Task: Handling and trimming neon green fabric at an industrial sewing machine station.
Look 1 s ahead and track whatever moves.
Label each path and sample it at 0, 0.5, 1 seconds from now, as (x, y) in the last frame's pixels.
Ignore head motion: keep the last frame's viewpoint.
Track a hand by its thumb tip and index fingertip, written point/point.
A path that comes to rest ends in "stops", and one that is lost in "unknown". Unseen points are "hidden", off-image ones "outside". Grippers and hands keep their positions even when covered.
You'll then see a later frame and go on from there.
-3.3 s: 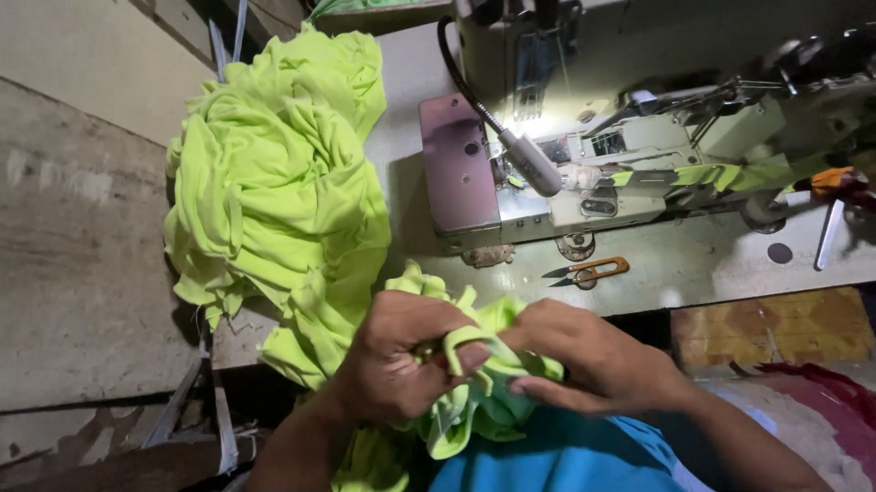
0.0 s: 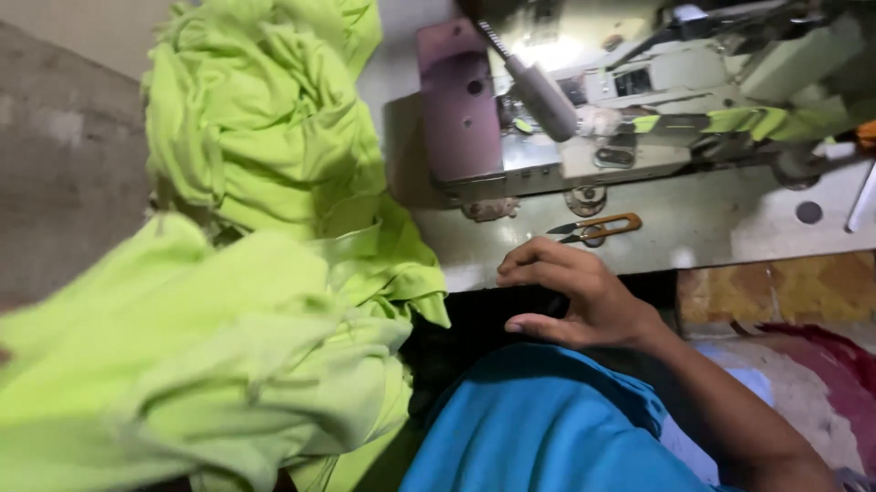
neon green garment: hidden (252, 472) (319, 412)
right hand: (508, 324)/(498, 284) (373, 463)/(279, 409) (406, 442)/(379, 415)

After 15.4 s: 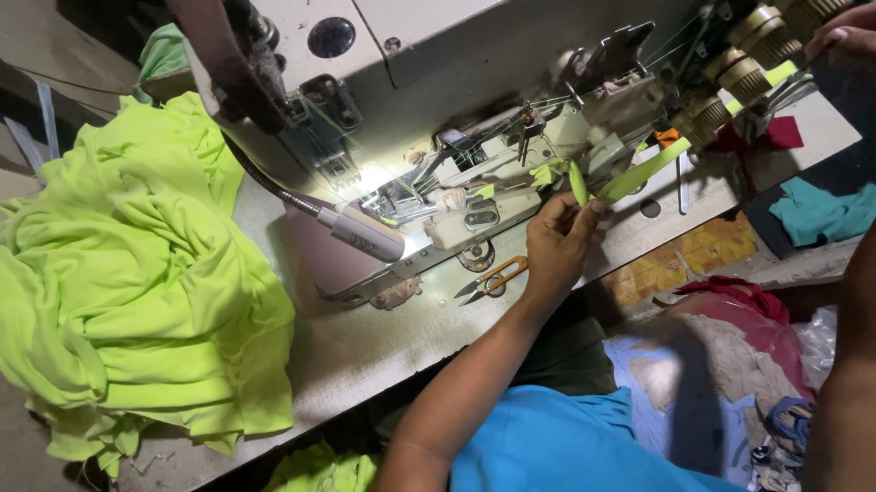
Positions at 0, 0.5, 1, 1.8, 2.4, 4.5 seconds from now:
neon green binding strip: (627, 182) (623, 179) (624, 185) (596, 195) (609, 188) (614, 191)
left hand: (601, 201)/(599, 198) (596, 200)/(597, 199) (600, 210)/(601, 205) (619, 223)/(611, 220) (614, 205)/(615, 211) (613, 198)/(610, 192)

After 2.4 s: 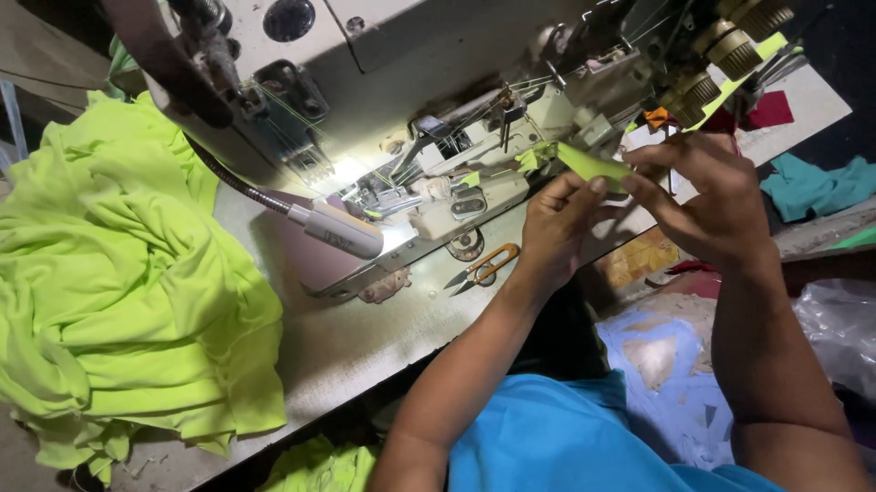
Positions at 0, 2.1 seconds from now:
left hand: (603, 186)/(603, 192) (601, 178)/(599, 172)
right hand: (629, 178)/(631, 163) (856, 5)/(848, 12)

